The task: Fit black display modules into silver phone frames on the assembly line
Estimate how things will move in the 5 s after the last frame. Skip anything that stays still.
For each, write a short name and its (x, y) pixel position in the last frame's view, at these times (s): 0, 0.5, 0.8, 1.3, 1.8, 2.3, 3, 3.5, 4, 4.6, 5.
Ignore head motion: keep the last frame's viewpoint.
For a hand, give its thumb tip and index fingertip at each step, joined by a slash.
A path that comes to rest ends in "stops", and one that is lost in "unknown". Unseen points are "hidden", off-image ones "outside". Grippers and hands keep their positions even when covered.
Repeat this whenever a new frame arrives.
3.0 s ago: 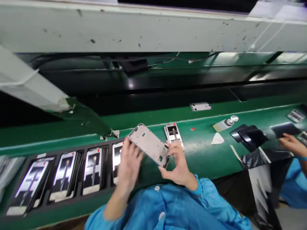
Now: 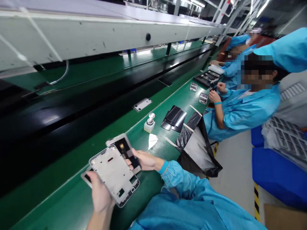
silver phone frame: (114, 175) (122, 151) (134, 156) (139, 157) (139, 157) (139, 157) (143, 161) (126, 208) outside outside outside
silver phone frame: (142, 104) (142, 104) (142, 104) (142, 104) (119, 130) (103, 171) (100, 174) stops
black display module with flex cable: (125, 152) (166, 149) (172, 145) (177, 145) (175, 147) (171, 141) (177, 127) (160, 131) (125, 158) (107, 174) (99, 177)
left hand: (83, 172)/(110, 156) (129, 151)/(92, 150) (136, 165)/(107, 166) (149, 110)/(136, 99) (119, 139)/(104, 128) (119, 175)/(89, 178) (148, 169)/(136, 153) (101, 209)/(133, 177) outside/(27, 192) unknown
right hand: (127, 147)/(124, 162) (174, 142)/(159, 151) (180, 140)/(165, 146) (180, 145)/(173, 141) (178, 152)/(164, 149) (173, 153)/(162, 146) (179, 147)/(171, 135) (159, 163)/(148, 146) (128, 210)/(105, 181) outside/(78, 207) outside/(63, 214)

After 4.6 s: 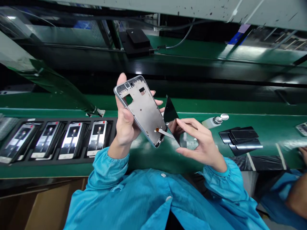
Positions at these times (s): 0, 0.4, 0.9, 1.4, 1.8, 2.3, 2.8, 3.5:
silver phone frame: (141, 111) (135, 110) (141, 117) (140, 120) (146, 132) (150, 155) (123, 131) (122, 111)
black display module with flex cable: (172, 121) (168, 118) (150, 111) (144, 111) (146, 132) (151, 155) (125, 130) (124, 111)
left hand: (127, 109)/(128, 76) (122, 112)/(116, 83) (144, 122)/(135, 91) (145, 126)/(136, 93) (122, 102)/(145, 103) (137, 128)/(152, 126) (93, 96)/(119, 101) (82, 78)/(107, 76)
right hand: (173, 150)/(174, 119) (168, 149)/(167, 116) (148, 141)/(151, 106) (145, 143)/(145, 113) (158, 125)/(150, 107) (146, 129)/(160, 139) (141, 135)/(146, 149) (130, 137)/(140, 151)

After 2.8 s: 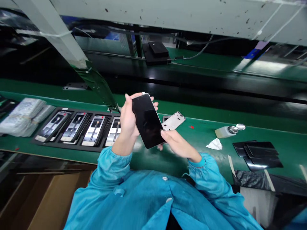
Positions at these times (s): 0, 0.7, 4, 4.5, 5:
silver phone frame: (148, 121) (152, 107) hidden hidden hidden
black display module with flex cable: (148, 121) (152, 107) hidden hidden hidden
left hand: (129, 89)/(145, 96) (123, 74)/(140, 74) outside outside (131, 143)/(132, 141)
right hand: (162, 127)/(162, 143) (154, 127)/(157, 144) unknown

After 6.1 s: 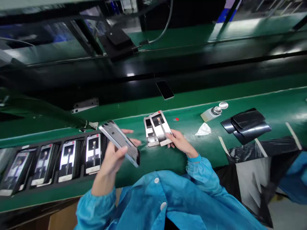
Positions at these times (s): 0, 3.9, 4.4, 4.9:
silver phone frame: (120, 143) hidden (64, 143) hidden
black display module with flex cable: (161, 128) (168, 126) (170, 125) (173, 120)
right hand: (162, 133)/(162, 139) (171, 128)/(164, 127) (172, 127)/(165, 125) (176, 122)/(165, 122)

